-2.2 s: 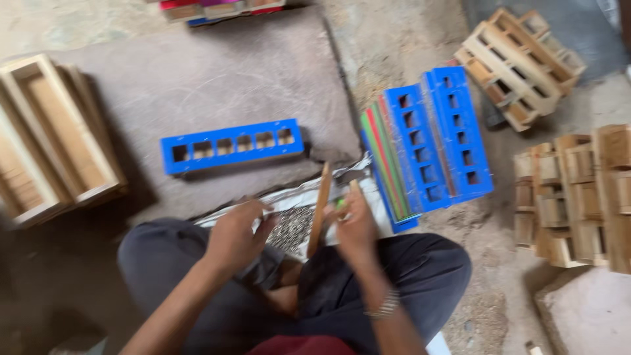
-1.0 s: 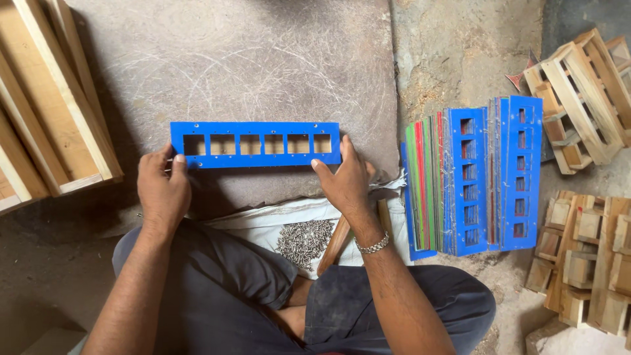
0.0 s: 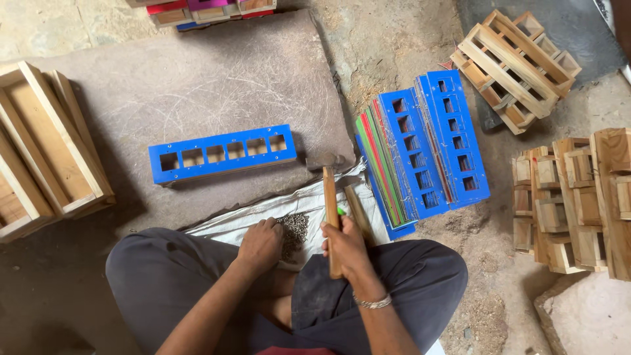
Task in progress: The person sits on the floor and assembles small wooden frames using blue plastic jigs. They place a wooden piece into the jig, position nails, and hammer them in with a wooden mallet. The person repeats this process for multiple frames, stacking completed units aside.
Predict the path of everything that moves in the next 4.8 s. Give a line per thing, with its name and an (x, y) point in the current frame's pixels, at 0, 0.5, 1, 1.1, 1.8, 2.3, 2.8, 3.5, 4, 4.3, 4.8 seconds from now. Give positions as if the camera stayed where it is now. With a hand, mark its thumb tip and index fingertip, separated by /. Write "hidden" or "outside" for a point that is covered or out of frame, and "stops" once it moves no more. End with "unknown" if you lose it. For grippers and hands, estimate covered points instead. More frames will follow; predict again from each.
ball-peen hammer with wooden handle: (330, 208) (332, 212) (333, 204) (332, 203) (331, 199) (329, 200) (328, 199) (303, 154) (303, 150) (306, 152) (312, 132)
left hand: (279, 237)/(278, 234) (289, 236)/(286, 236) (277, 192)/(278, 190) (271, 173)/(273, 171) (275, 127)/(276, 124) (276, 130)/(277, 128) (276, 133)/(278, 130) (274, 134)/(263, 113) (274, 133)/(260, 113) (274, 135)/(259, 113) (264, 136)/(254, 108)
right hand: (321, 223)/(325, 222) (320, 223)/(324, 224) (320, 220)/(325, 221) (320, 219)/(325, 220) (317, 217)/(321, 219) (319, 216)/(319, 215) (318, 217)/(332, 199) (304, 184)/(310, 157) (303, 181)/(309, 155) (307, 185)/(313, 159) (315, 175)/(322, 146)

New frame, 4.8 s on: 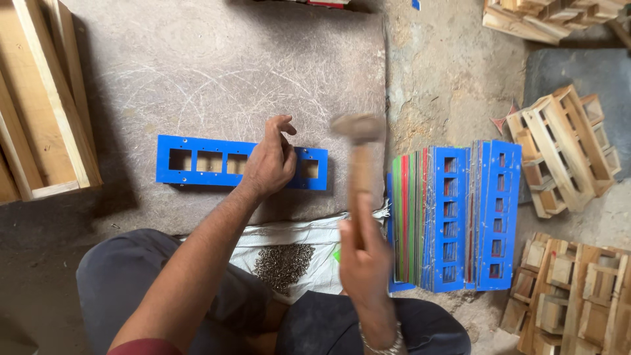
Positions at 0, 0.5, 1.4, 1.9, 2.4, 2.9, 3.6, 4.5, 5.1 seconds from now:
wooden box with blue six-hole faceplate: (242, 163) (241, 161) (246, 172) (264, 174) (269, 162) stops
ball-peen hammer with wooden handle: (361, 182) (338, 188) (346, 254) (348, 256) (335, 259) (335, 265) (338, 266) (292, 241) (258, 175)
left hand: (288, 148)/(286, 114) (287, 148)/(287, 117) (231, 156)/(223, 110) (203, 199)/(210, 131) (275, 255)/(278, 237) (278, 261)/(277, 256) (209, 145)/(214, 136) (221, 135)/(219, 135) (218, 136)/(197, 110)
right hand: (345, 227)/(365, 199) (324, 218)/(341, 192) (336, 258)/(359, 234) (338, 260)/(361, 237) (324, 266)/(349, 241) (325, 274)/(349, 246) (328, 272)/(352, 245) (279, 276)/(303, 240) (258, 213)/(261, 176)

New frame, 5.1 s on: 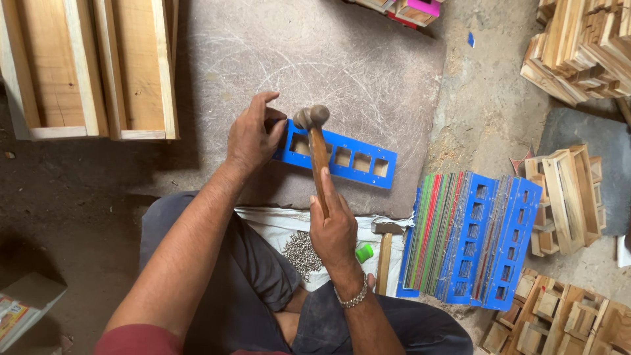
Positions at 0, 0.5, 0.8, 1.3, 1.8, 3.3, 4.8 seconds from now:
wooden box with blue six-hole faceplate: (329, 154) (330, 155) (330, 153) (326, 150) (325, 149) (307, 152) (301, 173)
ball-peen hammer with wooden handle: (320, 166) (315, 160) (337, 160) (326, 154) (321, 173) (377, 249) (371, 253)
left hand: (282, 124)/(274, 96) (282, 123)/(265, 91) (275, 123)/(260, 87) (266, 120)/(258, 99) (265, 121)/(257, 98) (314, 178)/(329, 130) (303, 197)/(307, 165)
right hand: (311, 200)/(325, 167) (312, 197)/(322, 163) (327, 198)/(346, 167) (316, 186)/(332, 154) (312, 209)/(329, 177) (365, 258)/(385, 238) (360, 261)/(381, 241)

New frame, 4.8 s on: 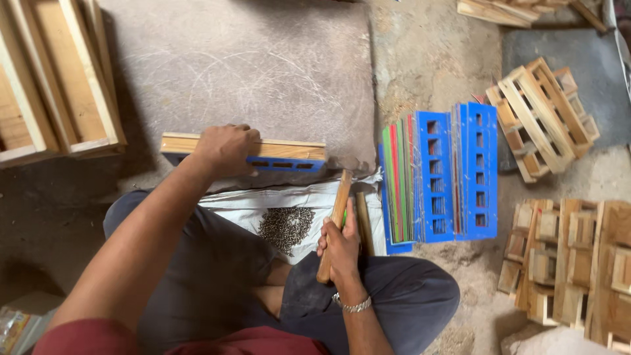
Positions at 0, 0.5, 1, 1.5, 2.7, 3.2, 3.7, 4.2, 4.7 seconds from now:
wooden box with blue six-hole faceplate: (245, 153) (245, 153) (246, 153) (240, 148) (242, 138) stops
ball-peen hammer with wooden handle: (338, 214) (306, 193) (290, 184) (311, 196) (341, 208) (341, 202) (341, 202) (337, 199) (327, 164)
left hand: (256, 176)/(252, 146) (260, 169)/(253, 148) (260, 171)/(254, 149) (257, 164)/(253, 129) (289, 225)/(293, 222) (292, 125)/(293, 120) (295, 126)/(298, 125) (297, 128)/(299, 125) (294, 129)/(291, 109)
right hand: (326, 222)/(348, 201) (300, 225)/(311, 196) (288, 219)/(296, 186) (301, 226)/(316, 196) (334, 211)/(351, 191) (332, 208)/(350, 190) (333, 206)/(351, 190) (322, 215)/(343, 194) (317, 192)/(330, 167)

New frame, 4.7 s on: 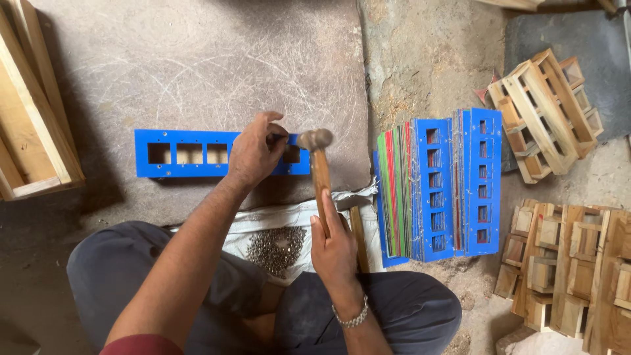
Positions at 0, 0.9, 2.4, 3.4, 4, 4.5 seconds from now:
ball-peen hammer with wooden handle: (322, 187) (319, 176) (311, 181) (334, 232) (337, 239) (336, 234)
left hand: (284, 142)/(279, 119) (284, 141)/(270, 119) (270, 137)/(264, 120) (296, 212)/(297, 201) (282, 263)/(283, 257) (255, 204)/(254, 204)
right hand: (312, 220)/(327, 192) (311, 210)/(322, 179) (307, 202)/(318, 175) (324, 240)/(345, 212) (327, 246)/(349, 217) (326, 240)/(349, 213)

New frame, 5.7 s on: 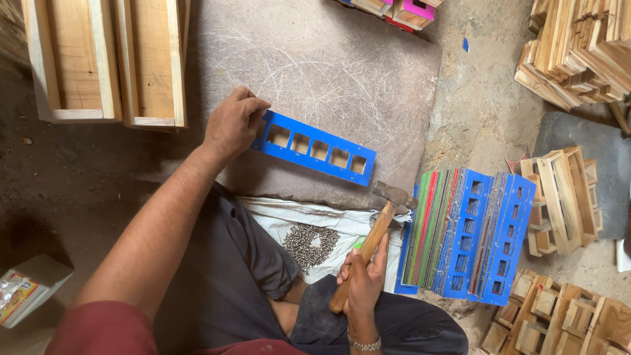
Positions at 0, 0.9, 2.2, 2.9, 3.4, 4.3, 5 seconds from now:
wooden box with blue six-hole faceplate: (307, 145) (304, 147) (308, 149) (305, 141) (305, 141) (304, 140) (352, 153)
ball-peen hammer with wooden handle: (373, 242) (320, 206) (298, 151) (368, 142) (328, 133) (330, 177) (382, 239)
left hand: (262, 111)/(265, 109) (264, 116)/(268, 114) (264, 117)/(246, 69) (249, 111)/(240, 72) (248, 109)/(243, 75) (253, 112)/(249, 85) (314, 210)/(318, 167)
right hand: (355, 251)/(385, 233) (307, 237)/(330, 205) (293, 187)/(302, 152) (329, 186)/(350, 166) (309, 174)/(330, 146) (314, 212)/(338, 185) (375, 241)/(393, 223)

